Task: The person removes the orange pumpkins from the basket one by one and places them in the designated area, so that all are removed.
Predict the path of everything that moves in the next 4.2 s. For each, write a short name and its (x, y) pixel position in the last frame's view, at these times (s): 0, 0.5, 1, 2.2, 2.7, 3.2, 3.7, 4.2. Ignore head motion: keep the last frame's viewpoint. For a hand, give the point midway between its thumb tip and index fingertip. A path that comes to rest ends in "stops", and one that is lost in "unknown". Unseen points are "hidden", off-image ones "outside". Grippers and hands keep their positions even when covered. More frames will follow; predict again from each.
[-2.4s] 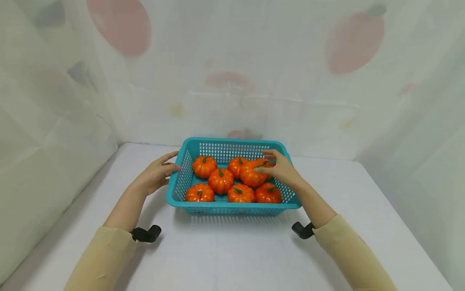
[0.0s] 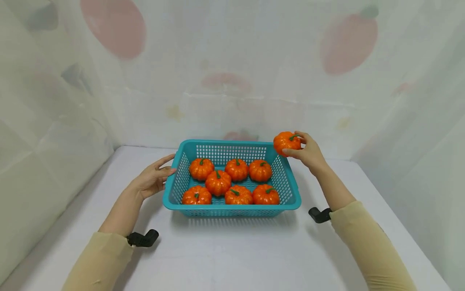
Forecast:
small orange pumpkin: (286, 144) (301, 150) (300, 161) (299, 167) stops
right hand: (286, 140) (302, 147) (300, 158) (299, 164) (299, 163) (307, 152) (303, 132) (275, 120)

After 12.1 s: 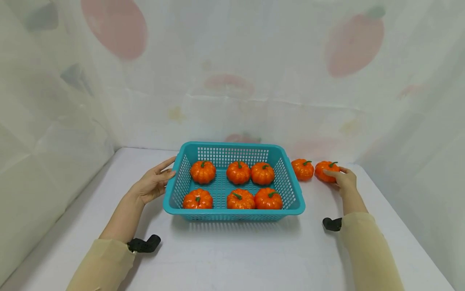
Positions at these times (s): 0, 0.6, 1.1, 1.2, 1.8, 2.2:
right hand: (329, 170) (330, 170) (336, 165) (338, 162) (339, 134) (318, 114)

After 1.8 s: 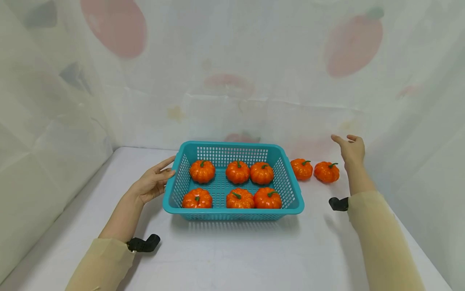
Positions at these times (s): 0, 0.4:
right hand: (338, 134) (318, 114)

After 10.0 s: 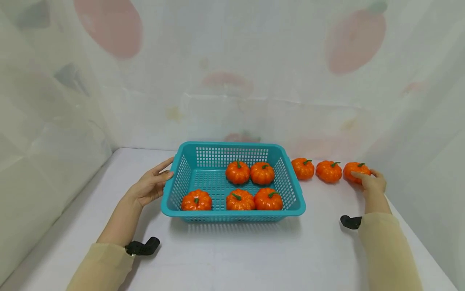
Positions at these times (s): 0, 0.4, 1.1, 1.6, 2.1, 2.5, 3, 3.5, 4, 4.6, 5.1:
right hand: (361, 172) (357, 172) (357, 172) (366, 172) (360, 164) (339, 158) (302, 154) (261, 164) (226, 173) (199, 181) (184, 187)

